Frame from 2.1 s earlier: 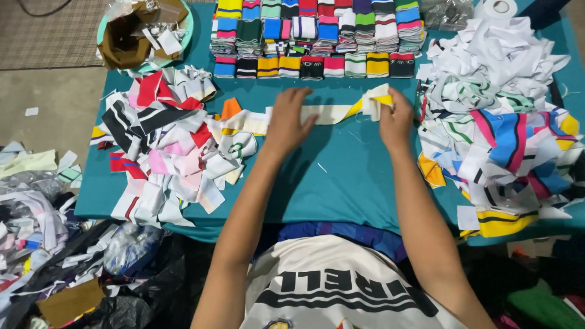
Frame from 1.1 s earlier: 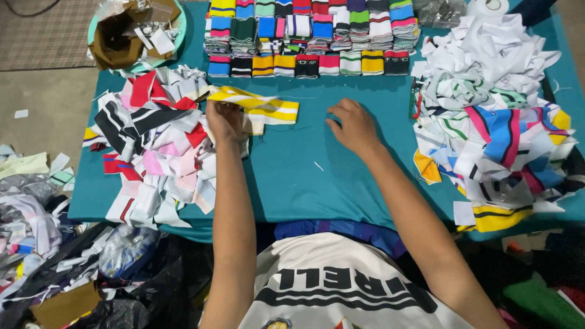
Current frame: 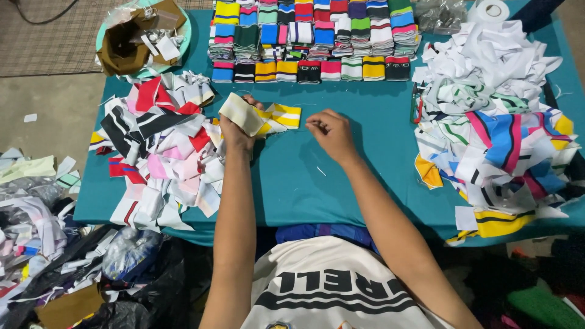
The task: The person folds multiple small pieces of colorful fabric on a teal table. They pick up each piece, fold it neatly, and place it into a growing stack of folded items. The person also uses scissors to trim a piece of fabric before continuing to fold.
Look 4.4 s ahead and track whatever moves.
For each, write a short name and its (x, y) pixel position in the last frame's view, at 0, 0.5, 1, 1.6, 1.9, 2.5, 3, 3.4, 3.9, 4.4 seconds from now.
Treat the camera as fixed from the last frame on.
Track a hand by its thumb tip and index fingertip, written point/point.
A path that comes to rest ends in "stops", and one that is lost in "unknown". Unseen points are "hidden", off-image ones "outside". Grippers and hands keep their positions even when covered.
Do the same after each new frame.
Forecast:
yellow and white striped fabric strip: (261, 117) (258, 118) (233, 119) (236, 117) (240, 117) (251, 114) (265, 116) (266, 115) (271, 117) (271, 116)
left hand: (226, 102)/(248, 97) (219, 102)/(236, 106) (184, 114)/(199, 110) (196, 104)/(213, 96) (211, 99)/(227, 96) (236, 98)/(248, 100) (263, 110)/(262, 105) (263, 108)/(260, 103) (265, 120)/(266, 107) (266, 117)/(265, 108)
right hand: (308, 123)/(305, 120) (290, 125)/(289, 125) (349, 99)/(347, 97) (281, 126)/(278, 127) (261, 139)/(262, 140) (335, 103)/(335, 106) (325, 106)/(327, 112) (388, 93)/(382, 98) (368, 106)/(372, 102) (357, 111)/(354, 109)

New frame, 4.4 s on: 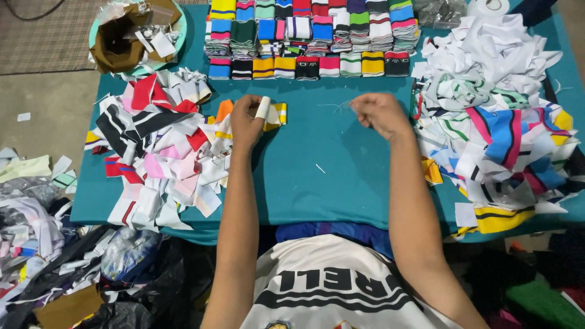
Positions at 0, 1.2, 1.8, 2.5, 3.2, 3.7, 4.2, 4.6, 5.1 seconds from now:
yellow and white striped fabric strip: (270, 112) (312, 127) (312, 126) (319, 117) (369, 109) (343, 133) (324, 129) (330, 120) (340, 140)
left hand: (264, 113)/(264, 104) (309, 131)/(315, 115) (309, 131)/(314, 116) (328, 106)/(321, 92) (344, 135)/(340, 128) (356, 149)/(350, 105) (310, 112)/(313, 105) (309, 108)/(315, 114) (339, 129)/(331, 96)
right hand: (356, 106)/(353, 104) (365, 70)/(371, 57) (417, 57)/(432, 45) (323, 129)/(321, 118) (388, 88)/(378, 87) (348, 112)/(346, 126) (329, 125)/(333, 128) (365, 98)/(362, 102) (338, 125)/(343, 116)

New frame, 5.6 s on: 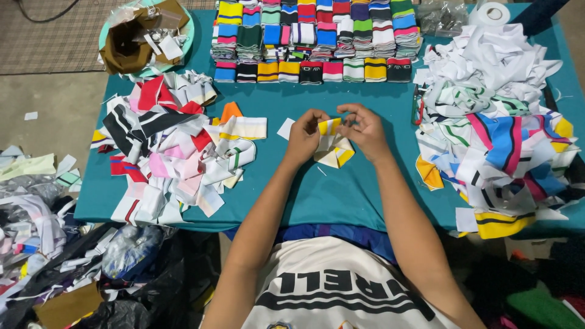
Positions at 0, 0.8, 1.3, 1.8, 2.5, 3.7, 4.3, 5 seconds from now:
yellow and white striped fabric strip: (332, 142) (332, 143) (330, 145) (332, 143) (332, 143) (340, 150) (334, 145) (333, 146)
left hand: (325, 125)/(330, 119) (328, 124)/(330, 122) (326, 123)/(328, 125) (329, 123)/(330, 124) (329, 121)/(331, 119) (343, 134)/(341, 129) (340, 125)/(340, 123) (336, 121)/(338, 124)
right hand: (335, 128)/(339, 109) (334, 121)/(332, 123) (334, 124)/(329, 127) (338, 121)/(333, 126) (335, 124)/(334, 124) (380, 100)/(376, 105) (348, 115)/(345, 123) (345, 120)/(342, 128)

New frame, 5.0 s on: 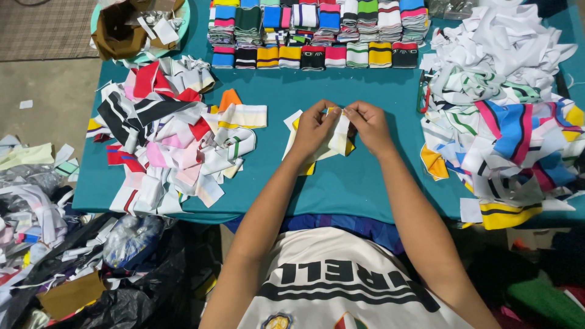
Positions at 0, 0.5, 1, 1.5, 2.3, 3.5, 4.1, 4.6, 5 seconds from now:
left hand: (338, 109)/(340, 112) (341, 110)/(342, 108) (339, 110)/(339, 107) (337, 112)/(335, 108) (330, 111)/(335, 109) (331, 100)/(331, 97) (335, 108)/(333, 104) (323, 104)/(332, 99) (332, 103)/(333, 96)
right hand: (347, 108)/(344, 117) (346, 105)/(343, 111) (341, 112)/(340, 113) (341, 108)/(338, 113) (343, 111)/(341, 109) (337, 97)/(336, 95) (335, 102)/(334, 103) (342, 104)/(338, 103) (347, 96)/(340, 88)

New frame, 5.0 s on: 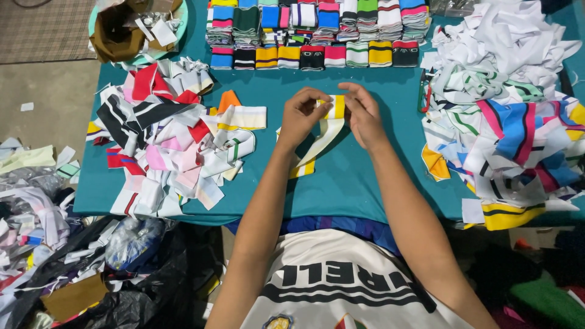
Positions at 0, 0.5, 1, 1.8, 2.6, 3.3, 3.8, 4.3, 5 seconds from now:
yellow and white striped fabric strip: (330, 128) (331, 128) (345, 111) (355, 150) (337, 147) (341, 148) (340, 146) (338, 140) (337, 141)
left hand: (331, 103)/(332, 97) (328, 100)/(334, 100) (343, 123)/(340, 97) (342, 97)/(336, 85) (309, 92)/(316, 93) (330, 97)/(333, 98) (335, 106)/(333, 102) (339, 102)/(337, 101) (317, 106)/(329, 104)
right hand: (345, 96)/(339, 88) (332, 103)/(328, 101) (369, 86)/(368, 84) (346, 99)/(344, 96) (334, 105)/(330, 112) (336, 98)/(332, 102) (343, 97)/(338, 101) (339, 99)/(337, 96) (346, 106)/(339, 100)

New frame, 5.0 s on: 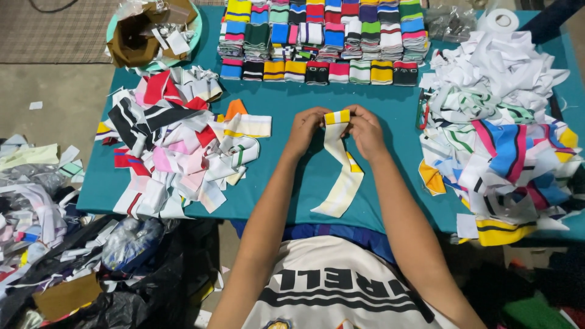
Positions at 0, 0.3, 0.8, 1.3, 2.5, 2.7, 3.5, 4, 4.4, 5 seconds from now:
left hand: (322, 116)/(333, 115) (334, 115)/(336, 108) (337, 113)/(332, 94) (333, 107)/(335, 108) (340, 111)/(339, 108) (340, 114)/(340, 109) (336, 113)/(334, 99) (335, 111)/(336, 107) (335, 118)/(339, 111) (338, 114)/(338, 104)
right hand: (350, 118)/(343, 112) (344, 111)/(338, 110) (342, 111)/(340, 114) (337, 114)/(337, 115) (342, 114)/(339, 114) (344, 110)/(342, 110) (343, 115)/(338, 113) (343, 112)/(343, 115) (350, 114)/(346, 113) (343, 114)/(337, 113)

